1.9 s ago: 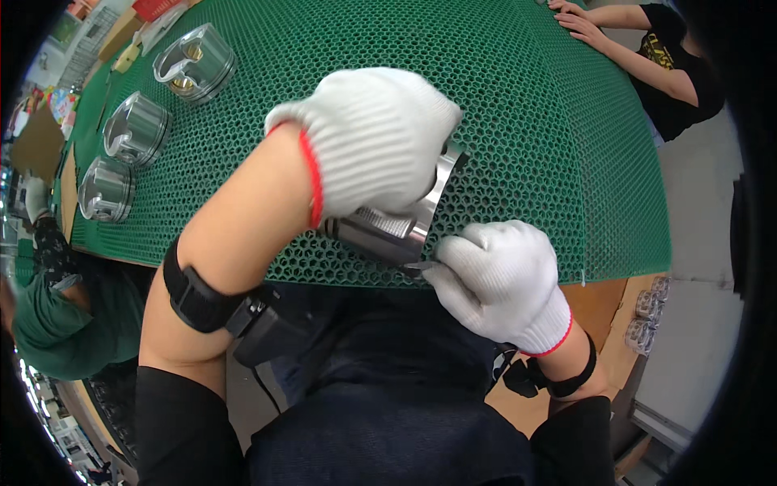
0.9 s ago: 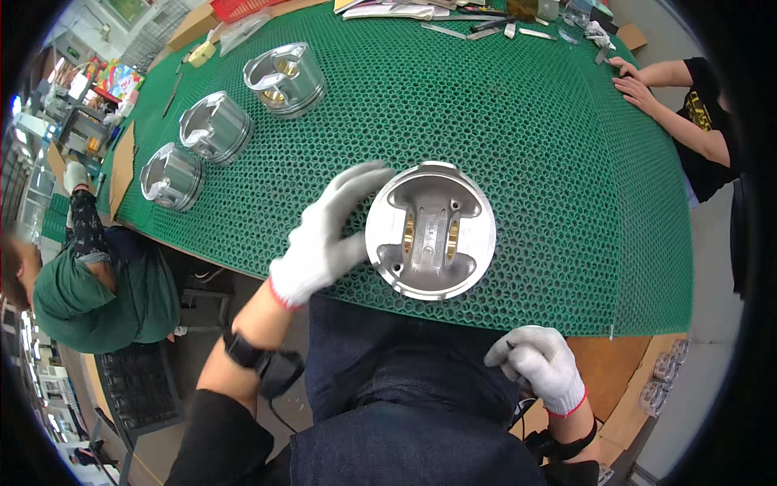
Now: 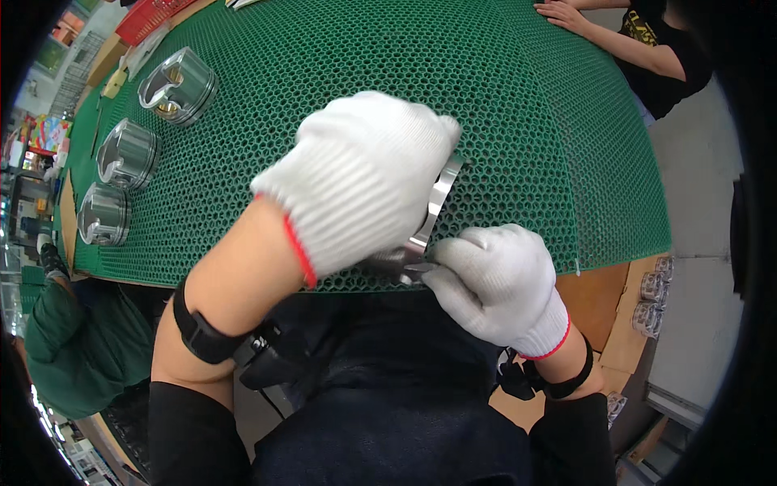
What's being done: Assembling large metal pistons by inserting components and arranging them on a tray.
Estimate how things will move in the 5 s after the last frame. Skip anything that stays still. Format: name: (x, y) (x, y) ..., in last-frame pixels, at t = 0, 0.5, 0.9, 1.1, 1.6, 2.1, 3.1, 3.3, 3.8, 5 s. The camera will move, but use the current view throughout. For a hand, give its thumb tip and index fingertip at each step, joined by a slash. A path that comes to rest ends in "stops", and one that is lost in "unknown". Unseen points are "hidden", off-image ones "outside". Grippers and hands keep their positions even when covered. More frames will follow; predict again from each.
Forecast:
large silver piston: (410, 219) (266, 203) (258, 201) (258, 201) (258, 201) (258, 201) (159, 142) stops
large silver piston: (178, 86) (178, 86) (178, 86) (178, 86) (178, 86) (140, 93) (156, 80) stops
slim metal deburring tool: (424, 267) (505, 140) (570, 94) stops
left hand: (418, 181)/(425, 144) (246, 221)/(216, 149) (192, 207)/(183, 171) (187, 151)/(169, 133) (164, 113)/(146, 93) (171, 93)/(151, 67) (177, 166)/(170, 158) (243, 244)/(234, 238) outside (582, 251)/(626, 219)
right hand: (427, 273)/(441, 268) (503, 160)/(492, 108) (625, 443)/(629, 422) (587, 364)/(591, 303) (520, 232)/(523, 207) (511, 225)/(513, 205) (509, 216)/(514, 203) (519, 216)/(521, 202) (515, 218)/(521, 203) (591, 359)/(588, 363)

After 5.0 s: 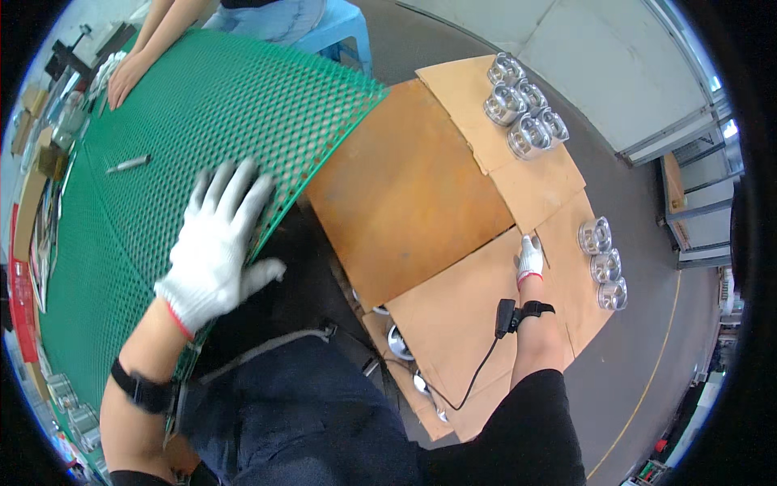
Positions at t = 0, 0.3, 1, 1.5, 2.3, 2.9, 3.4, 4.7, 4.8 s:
large silver piston: (528, 137) (528, 137) (520, 138) (511, 135) (515, 144) (503, 169) hidden (175, 416) (181, 424)
large silver piston: (552, 126) (552, 126) (548, 136) (543, 140) (544, 141) (533, 151) hidden (79, 288) (79, 288)
right hand: (520, 232)/(527, 233) (542, 222)/(535, 227) (503, 211)/(501, 218) (474, 205)/(466, 213) (526, 135)/(539, 125) (506, 166)/(515, 143) (426, 304)/(411, 290) (73, 178)/(80, 156) (147, 115)/(141, 99)

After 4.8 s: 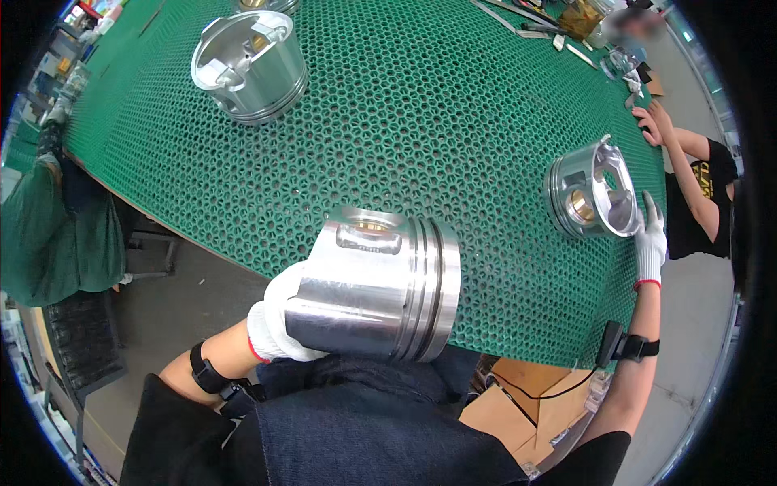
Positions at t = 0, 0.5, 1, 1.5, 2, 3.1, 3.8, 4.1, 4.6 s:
slim metal deburring tool: hidden hidden hidden (492, 319) (514, 296) hidden (509, 325) (493, 335) hidden
large silver piston: (376, 286) (395, 242) (467, 354) (506, 350) (503, 310) (443, 241) (535, 355) (531, 334) (428, 273)
left hand: (345, 334)/(358, 285) (345, 279)/(362, 235) (442, 299)/(485, 258) (479, 324)/(522, 289) (501, 258)/(528, 230) (380, 290)/(343, 158) (496, 322)/(548, 298) (524, 285)/(547, 259) (385, 217)/(416, 124)
right hand: (642, 211)/(648, 193) (651, 226)/(656, 208) (503, 369)/(508, 343) (503, 344)/(513, 326) (523, 318)/(534, 298) (481, 386)/(452, 363) (519, 347)/(512, 340) (508, 352)/(514, 351) outside

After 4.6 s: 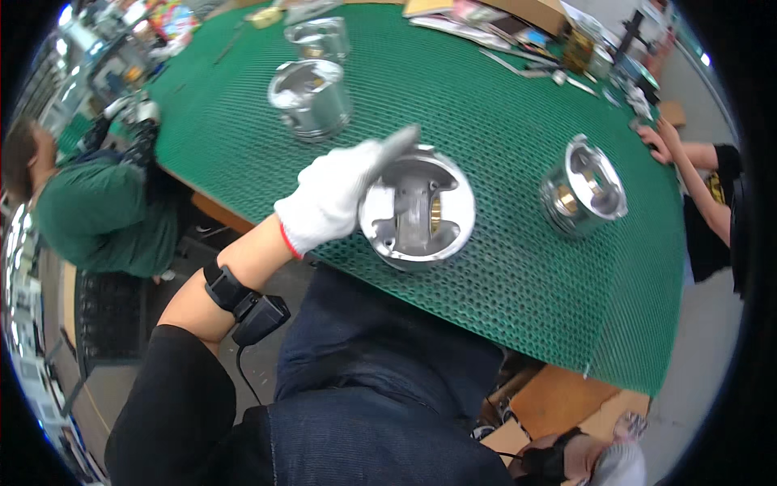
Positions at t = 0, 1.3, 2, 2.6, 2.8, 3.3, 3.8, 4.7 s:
large silver piston: (310, 100) (310, 100) (295, 83) (291, 76) stops
slim metal deburring tool: hidden hidden (522, 282) (515, 291) (523, 290) (542, 287) hidden hidden
large silver piston: (416, 209) (256, 136) (224, 70) (224, 70) (224, 70) hidden hidden hidden
large silver piston: (583, 187) (583, 187) (583, 187) (566, 179) (452, 197) (412, 257) (374, 218) (448, 278)
left hand: (399, 197)/(416, 129) (272, 182)/(295, 137) (282, 119)/(292, 75) (536, 198)/(555, 180) (420, 215)/(425, 177) (366, 262)/(362, 213) (357, 212)/(347, 169) (434, 271)/(465, 239)
right hand: outside (548, 301)/(550, 276) (531, 301)/(534, 273) (526, 309)/(530, 287) (535, 304)/(538, 287) (547, 298)/(544, 274) (542, 301)/(542, 275) (479, 335)/(476, 329)

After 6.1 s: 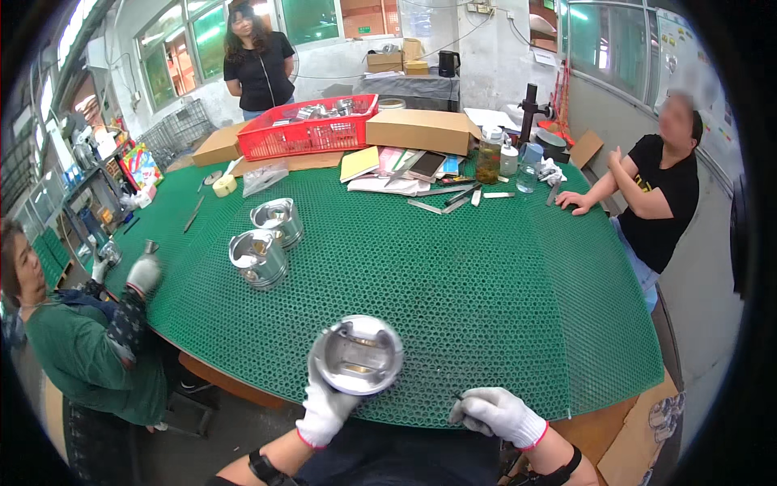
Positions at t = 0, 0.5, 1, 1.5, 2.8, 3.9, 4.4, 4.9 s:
slim metal deburring tool: (461, 397) (476, 397) (474, 396) (450, 400) (506, 315) stops
large silver piston: (358, 356) (371, 348) (440, 391) (442, 380) (236, 258) hidden hidden hidden
left hand: (342, 367)/(323, 326) (331, 363)/(318, 333) (435, 384)/(451, 355) (445, 358)/(453, 333) (256, 276)/(252, 266) (586, 409)/(624, 380) (579, 412)/(618, 383) (588, 413)/(622, 386)
right hand: (462, 402)/(452, 419) (483, 389)/(457, 408) (473, 405)/(465, 409) (454, 403)/(469, 406) (529, 389)/(530, 366) (573, 478)/(599, 461) (595, 466)/(605, 453) (598, 449)/(598, 451)

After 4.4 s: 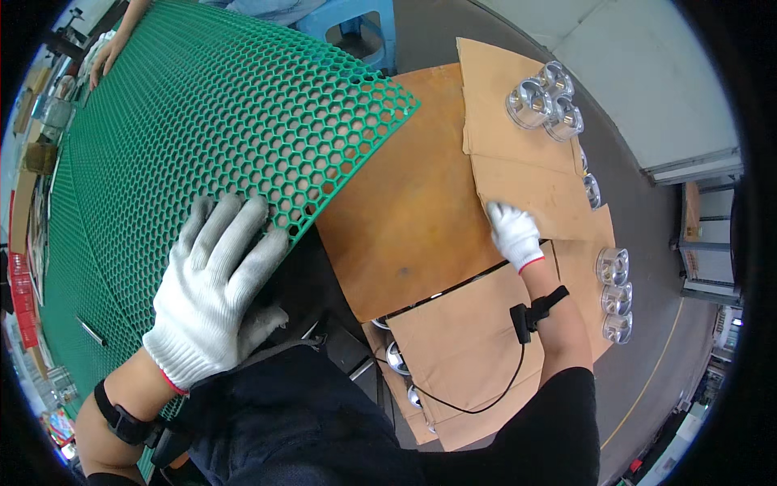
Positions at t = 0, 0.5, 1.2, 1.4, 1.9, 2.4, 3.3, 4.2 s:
slim metal deburring tool: (91, 330) (91, 330) (91, 330) (91, 330) (91, 330) (91, 330) (91, 330) (122, 422)
brown cardboard sheet: (522, 148) (504, 158) (415, 265) stops
large silver piston: (529, 103) (502, 112) (386, 274) (404, 247) hidden hidden (89, 448) (121, 473)
large silver piston: (563, 119) (536, 130) (446, 274) (467, 239) hidden hidden (69, 370) (69, 370)
large silver piston: (555, 81) (541, 88) (472, 173) stops
left hand: (262, 324)/(277, 231) (273, 324)/(286, 235) (280, 304)/(295, 224) (287, 299)/(294, 219) (365, 281)/(361, 224) (192, 478)/(178, 457) (120, 447)/(103, 439) (154, 455)/(140, 456)
right hand: (491, 229)/(490, 204) (467, 220)/(469, 220) (391, 363)/(400, 336) (442, 235)/(459, 198) (450, 277)/(466, 260) (371, 442)/(375, 409) (93, 305)/(78, 281) (121, 417)/(128, 402)

